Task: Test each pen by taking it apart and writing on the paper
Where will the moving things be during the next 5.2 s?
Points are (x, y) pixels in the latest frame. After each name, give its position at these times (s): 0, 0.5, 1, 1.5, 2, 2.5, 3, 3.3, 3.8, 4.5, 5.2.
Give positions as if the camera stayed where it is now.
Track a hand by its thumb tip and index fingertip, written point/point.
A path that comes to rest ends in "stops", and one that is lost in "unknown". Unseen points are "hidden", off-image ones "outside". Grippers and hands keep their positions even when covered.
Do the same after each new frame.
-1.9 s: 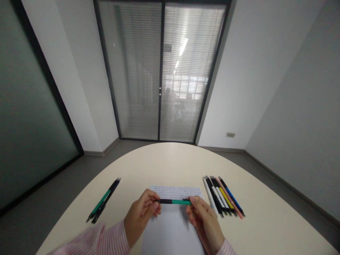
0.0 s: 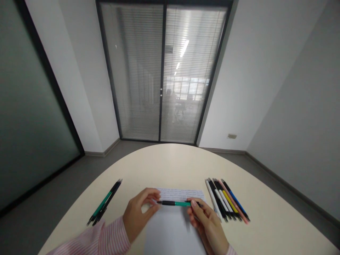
green pen with black grip: (179, 203) (180, 203) (180, 203) (181, 204) (183, 203) (184, 201) (184, 202) (181, 204) (193, 216) (204, 212) (203, 212)
silver pen tip cone: (159, 203) (160, 201) (160, 203) (161, 205) (159, 202) (156, 209) stops
small metal pen spring: hidden hidden hidden hidden hidden (163, 199) (163, 200) (159, 204) (167, 216) (164, 210) (161, 212)
left hand: (158, 205)/(160, 197) (157, 202)/(159, 205) (158, 201)/(158, 212) (159, 206)/(156, 206) (158, 204)/(153, 207) (151, 214)/(160, 212) (154, 211)/(160, 200) (157, 204)/(159, 204) (162, 215)/(167, 217) (159, 213)/(160, 219) (159, 217)/(157, 223)
right hand: (192, 201)/(188, 202) (192, 201)/(187, 201) (192, 200)/(188, 201) (193, 200)/(189, 201) (194, 200)/(190, 200) (196, 199)/(192, 199) (196, 199)/(192, 200) (195, 201)/(190, 200) (189, 214)/(184, 215) (199, 209)/(197, 209) (197, 209)/(195, 210)

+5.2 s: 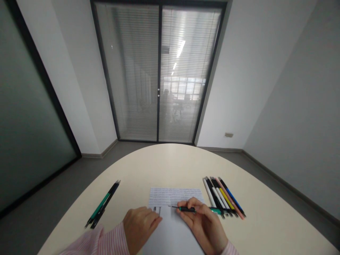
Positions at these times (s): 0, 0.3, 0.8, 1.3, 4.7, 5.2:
green pen with black grip: (200, 210) (198, 211) (203, 206) (200, 203) (177, 217) (179, 208)
thin black ink refill: (174, 207) (172, 210) (165, 200) (165, 216) (165, 221) (165, 221)
left hand: (158, 217)/(156, 223) (165, 217)/(164, 213) (150, 203)/(151, 206) (167, 241)/(170, 239) unknown
right hand: (194, 207)/(192, 208) (193, 210)/(190, 211) (199, 201)/(190, 196) (195, 198)/(192, 195) (175, 222)/(172, 216) (183, 217)/(181, 200)

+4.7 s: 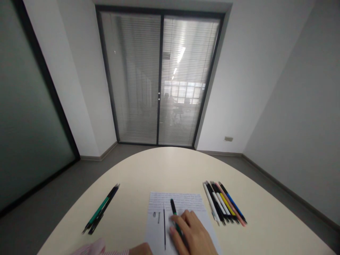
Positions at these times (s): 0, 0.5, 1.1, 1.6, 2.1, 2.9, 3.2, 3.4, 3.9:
green pen with black grip: (177, 222) (179, 213) (188, 211) (176, 228) (176, 228) (174, 232) (178, 227) (180, 221) (180, 223)
small metal pen spring: (159, 217) (159, 217) (159, 217) (159, 217) (159, 217) (159, 217) (159, 217) (159, 217) (160, 206)
thin black ink refill: (165, 228) (165, 228) (168, 231) (143, 200) (142, 201) (158, 217) (162, 207) (168, 197) (163, 199)
right hand: (175, 228)/(172, 221) (183, 223)/(181, 205) (186, 214)/(183, 210) (179, 233)/(171, 226) (178, 232)/(170, 225) (176, 235)/(169, 228) (180, 231)/(172, 224) (181, 226)/(175, 220) (184, 230)/(177, 228)

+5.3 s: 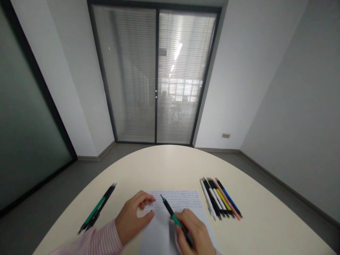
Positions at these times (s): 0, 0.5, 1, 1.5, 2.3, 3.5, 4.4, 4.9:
green pen with black grip: (176, 220) (174, 225) (173, 221) (174, 216) (173, 214) (175, 222) stops
silver pen tip cone: (151, 211) (150, 197) (153, 203) (154, 201) (155, 207) (158, 215) (157, 213) (156, 209)
small metal pen spring: (162, 197) (156, 204) (155, 206) hidden hidden hidden hidden hidden
thin black ink refill: (161, 196) (155, 203) hidden hidden hidden hidden hidden hidden
left hand: (152, 214)/(156, 204) (152, 198)/(151, 196) (155, 207)/(152, 202) (155, 203)/(154, 200) (156, 211)/(155, 206) (157, 217)/(159, 214) (158, 216)/(159, 213) (157, 212)/(157, 209)
right hand: (180, 226)/(173, 225) (178, 232)/(170, 231) (177, 228)/(168, 225) (178, 223)/(169, 216) (180, 219)/(175, 217) (176, 222)/(174, 229) (172, 225)/(175, 223) (174, 217)/(174, 219)

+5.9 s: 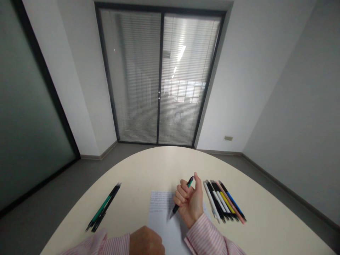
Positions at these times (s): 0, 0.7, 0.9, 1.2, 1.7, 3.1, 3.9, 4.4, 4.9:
green pen with black grip: (182, 197) (181, 200) (179, 206) (177, 202) (177, 202) (187, 194) (185, 197) (254, 195) (238, 200)
silver pen tip cone: (172, 215) hidden hidden hidden hidden (171, 202) (174, 216) (236, 177) (224, 182)
right hand: (190, 173)/(187, 191) (164, 194)/(167, 194) (163, 199)/(168, 205) (163, 200)/(169, 209) (165, 200)/(169, 208) (184, 180)/(180, 182) (198, 177)/(190, 186) (271, 205)/(265, 205) (245, 209)/(246, 209)

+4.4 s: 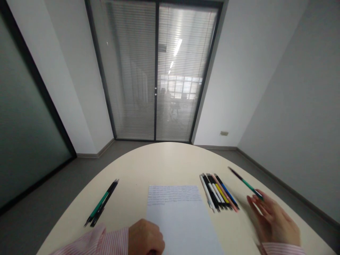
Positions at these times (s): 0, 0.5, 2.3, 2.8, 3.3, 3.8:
green pen with black grip: (247, 184) (232, 190) stops
silver pen tip cone: (230, 169) (219, 174) stops
black pen with silver tip: (104, 204) (104, 204) hidden hidden hidden (127, 201)
left hand: outside outside (120, 189)/(128, 187) (118, 187)/(126, 185) (120, 189)/(130, 186) (134, 184)/(138, 173)
right hand: (262, 193)/(257, 193) (239, 198)/(239, 198) (188, 231)/(184, 236) stops

